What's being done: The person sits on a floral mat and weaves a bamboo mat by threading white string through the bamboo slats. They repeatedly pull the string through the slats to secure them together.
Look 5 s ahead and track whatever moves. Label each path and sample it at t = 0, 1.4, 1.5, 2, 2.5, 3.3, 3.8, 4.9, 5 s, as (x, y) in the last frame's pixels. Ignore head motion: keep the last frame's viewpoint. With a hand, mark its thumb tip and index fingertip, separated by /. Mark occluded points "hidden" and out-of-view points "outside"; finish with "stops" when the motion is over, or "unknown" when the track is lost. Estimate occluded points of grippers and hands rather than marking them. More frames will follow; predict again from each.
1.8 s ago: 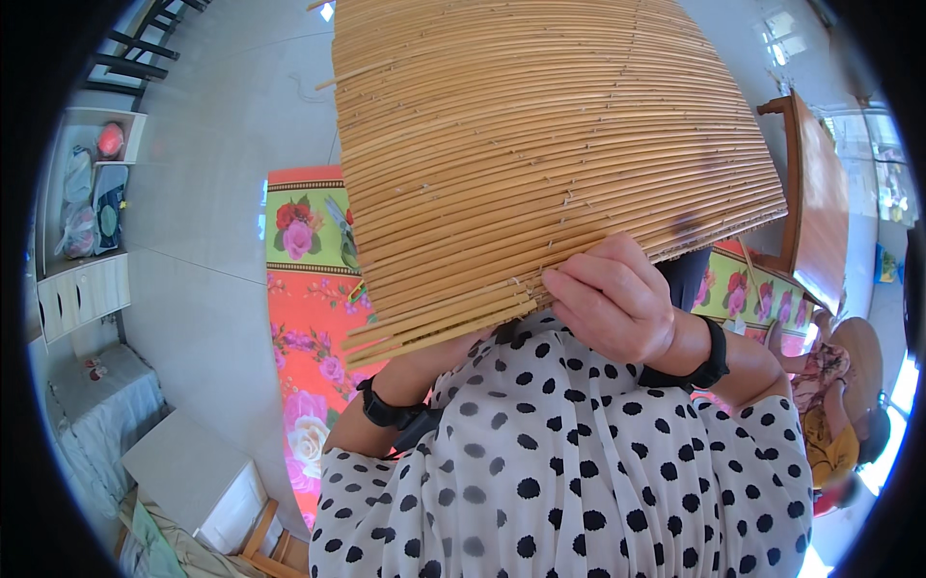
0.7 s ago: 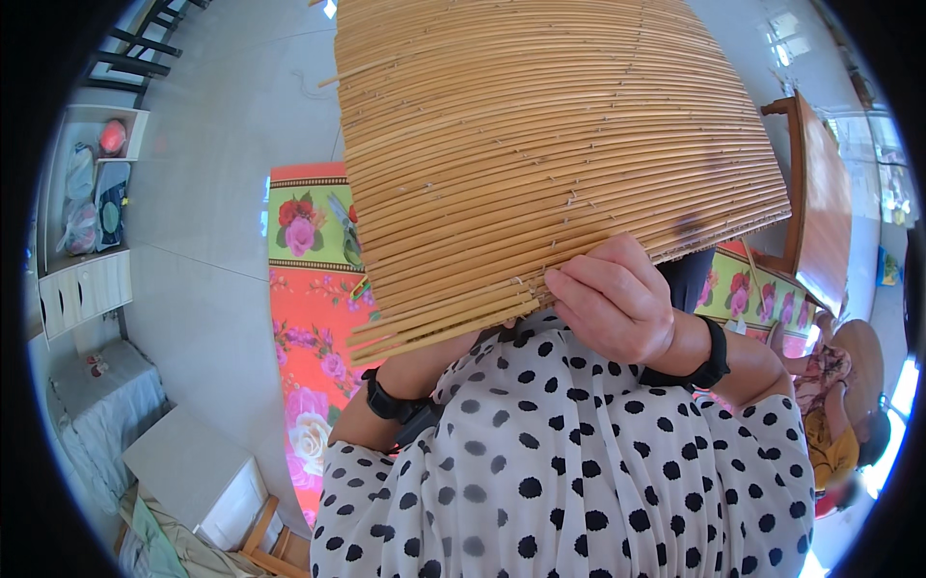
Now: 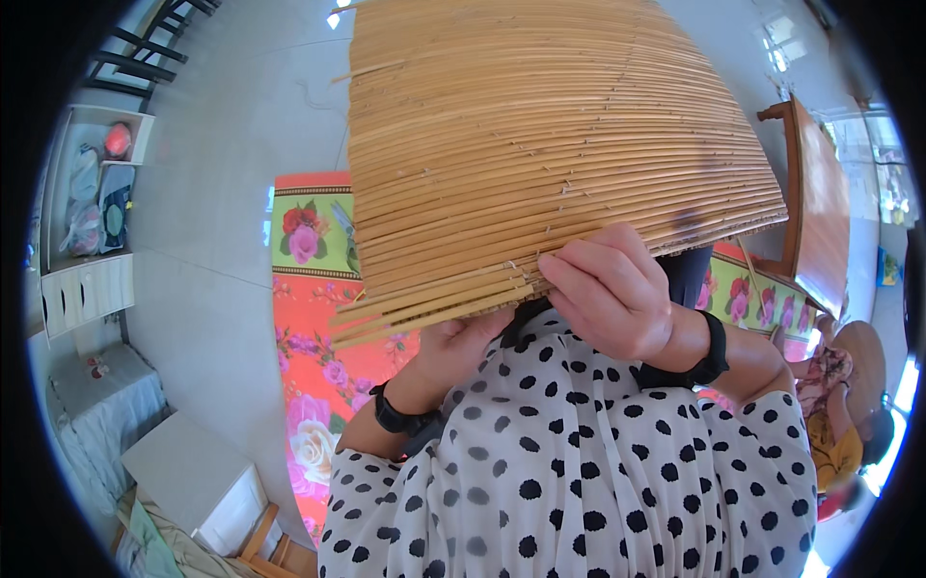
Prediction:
bamboo slat mat: (538, 144) (534, 140) (536, 140) (537, 139) (539, 139) (550, 140) (555, 141) (565, 151) (567, 150)
white string: (517, 270) (506, 267) (505, 267) (504, 268) (506, 271) (506, 282) (496, 277) (556, 149) (490, 148)
left hand: (501, 313)/(502, 280) (495, 295)/(486, 260) (495, 297)/(487, 263) (494, 298)/(484, 261) (490, 303)/(481, 269) (503, 284)/(507, 272) (256, 323)/(234, 294) unknown
right hand: (572, 300)/(553, 259) (555, 297)/(531, 253) (557, 299)/(533, 251) (559, 303)/(534, 255) (564, 302)/(536, 256) (562, 303)/(540, 267) (560, 297)/(543, 272) (586, 303)/(579, 287) (589, 301)/(581, 285)

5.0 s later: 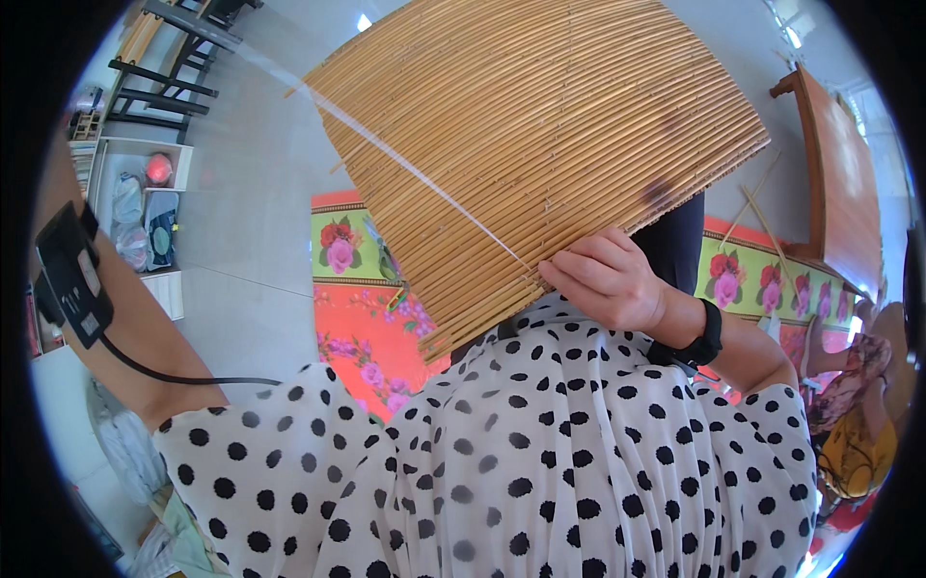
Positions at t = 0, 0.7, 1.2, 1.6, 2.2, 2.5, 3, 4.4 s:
white string: (398, 156) (526, 231) (515, 154) (525, 188) (517, 196) (517, 197) (517, 197) (510, 202)
metal needle: hidden hidden (523, 74) hidden hidden hidden hidden (516, 275)
right hand: (567, 284)/(550, 267) (568, 293)/(545, 274) (556, 315)/(549, 274) (568, 296)/(579, 276) (573, 266)/(560, 260) (567, 269)/(558, 258) (567, 272)/(559, 258) (561, 259)/(555, 261)

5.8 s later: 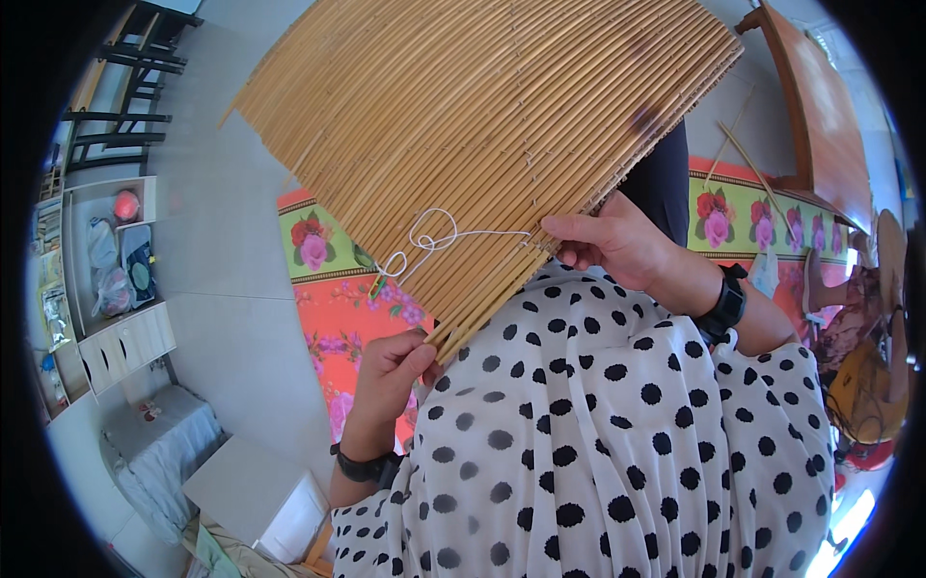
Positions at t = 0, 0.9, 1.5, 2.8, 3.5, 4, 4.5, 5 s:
bamboo slat mat: (477, 127) (481, 125) (485, 127) (479, 87) (477, 101) (485, 107) (480, 94) (482, 71)
white string: (433, 238) (438, 242) (459, 233) (503, 157) (483, 192) (409, 264) (444, 212) (478, 237)
metal needle: hidden hidden hidden (432, 233) (412, 241) hidden hidden hidden
left hand: (430, 348)/(435, 363) (441, 345)/(453, 353) (359, 306)/(357, 290) (428, 242)/(423, 233) (413, 245)/(405, 242) (298, 320)/(296, 301) (346, 145)/(337, 109) (547, 168)/(547, 160)
right hand: (540, 221)/(535, 224) (546, 225)/(546, 225) (559, 214)/(555, 209) (627, 155)/(602, 156) (602, 176)/(585, 176) (566, 198)/(554, 194) (551, 218)/(544, 212) (538, 232)/(534, 221)

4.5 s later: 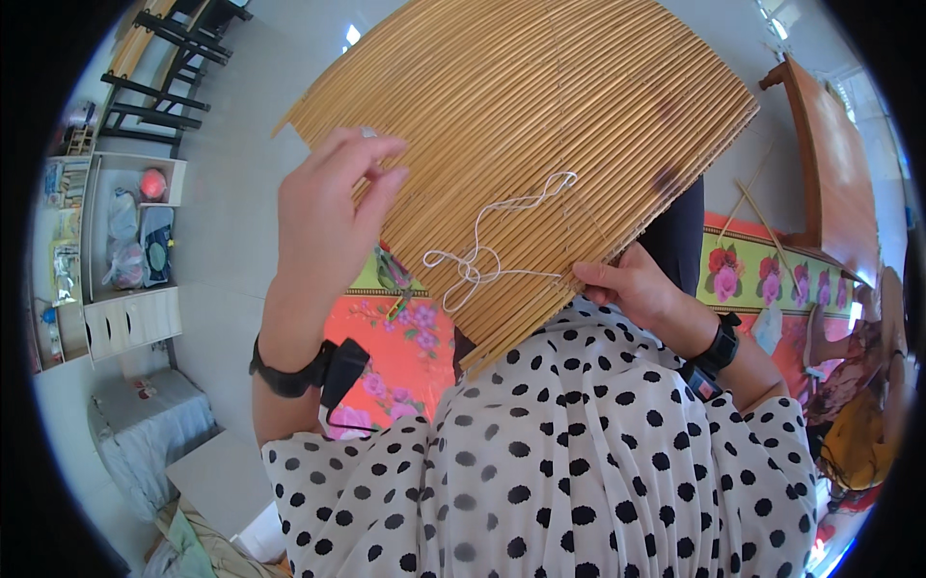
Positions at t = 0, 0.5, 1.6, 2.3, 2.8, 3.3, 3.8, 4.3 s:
bamboo slat mat: (521, 144) (526, 124) (525, 154) stops
white string: (482, 253) (504, 281) (550, 287) (562, 295) (561, 296) (564, 298) (490, 223) (483, 234)
left hand: (400, 178)/(397, 144) (576, 222)/(576, 215) (519, 285)/(538, 275) (530, 290)/(549, 280) (527, 289)/(551, 280) (527, 289)/(549, 281) (537, 296)/(543, 290) (562, 302)/(563, 294)
right hand: (573, 267)/(566, 260) (560, 278)/(557, 268) (579, 272)/(566, 271) (578, 275)/(566, 272) (577, 276)/(563, 270) (578, 274)/(564, 273) (580, 274)/(571, 276) (576, 276)/(580, 291)

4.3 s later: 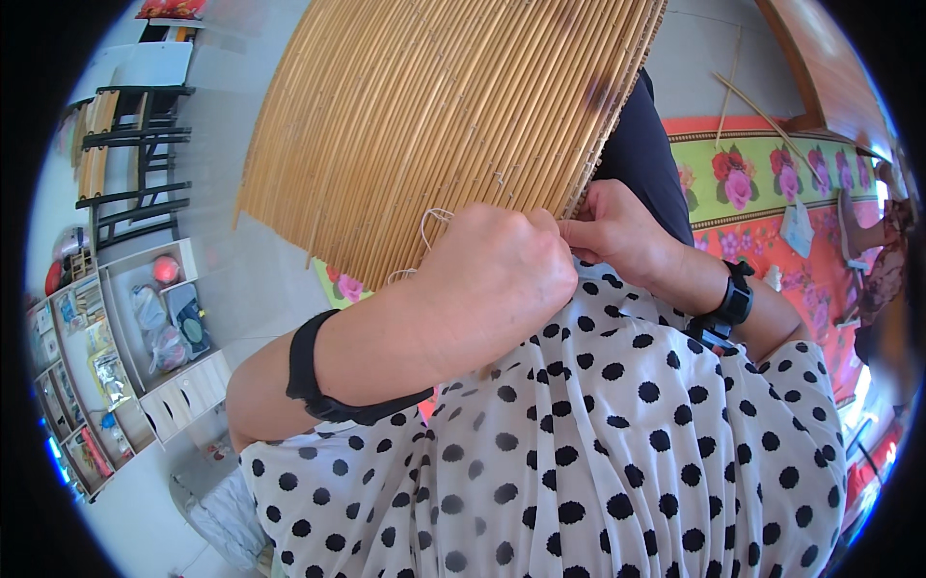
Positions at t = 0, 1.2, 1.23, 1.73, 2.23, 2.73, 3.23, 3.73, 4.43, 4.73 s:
bamboo slat mat: (441, 130) (441, 110) (441, 110) (443, 111) (439, 107) (438, 112) (440, 129) (411, 123) (304, 22) outside
white string: (431, 225) hidden hidden (408, 269) (396, 268) (397, 266) hidden hidden hidden hidden
left hand: (524, 272)/(522, 262) (463, 253)/(465, 245) (464, 253)/(466, 246) (496, 251)/(490, 244) (497, 239)/(495, 227) (512, 238)/(509, 229) (291, 280)/(293, 228) (348, 231)/(319, 214) (166, 96)/(140, 89) outside
right hand: (541, 236)/(554, 249) (498, 219)/(501, 224) (498, 219)/(501, 223) (510, 218)/(518, 229) (504, 208)/(518, 231) (510, 210)/(505, 223) (520, 191)/(521, 212) (539, 133)/(554, 172) outside outside

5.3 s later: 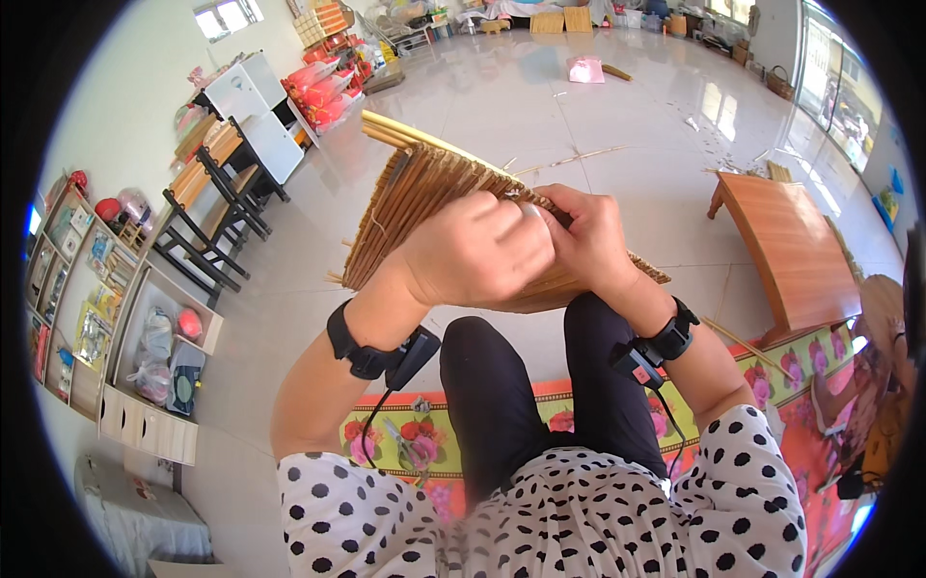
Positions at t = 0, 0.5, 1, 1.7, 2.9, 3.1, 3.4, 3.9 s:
bamboo slat mat: (456, 210) (481, 219) (493, 319) (497, 332) (502, 345) (501, 335) (492, 335) (453, 285)
white string: (509, 165) (467, 267) (487, 369) (492, 426) (525, 449) (524, 437) (509, 393) (459, 302)
left hand: (526, 257)/(527, 255) (318, 385)/(327, 386) (450, 433)/(446, 424) (430, 453)/(432, 445) (432, 470)/(438, 463) (394, 467)/(393, 462) (400, 457)/(391, 452) (446, 330)/(445, 320)
right hand: (524, 207)/(529, 193) (523, 222)/(535, 207) (513, 364)/(506, 345) (515, 395)/(505, 379) (532, 418)/(506, 397) (525, 411)/(503, 391) (522, 389)/(499, 369) (484, 274)/(483, 257)

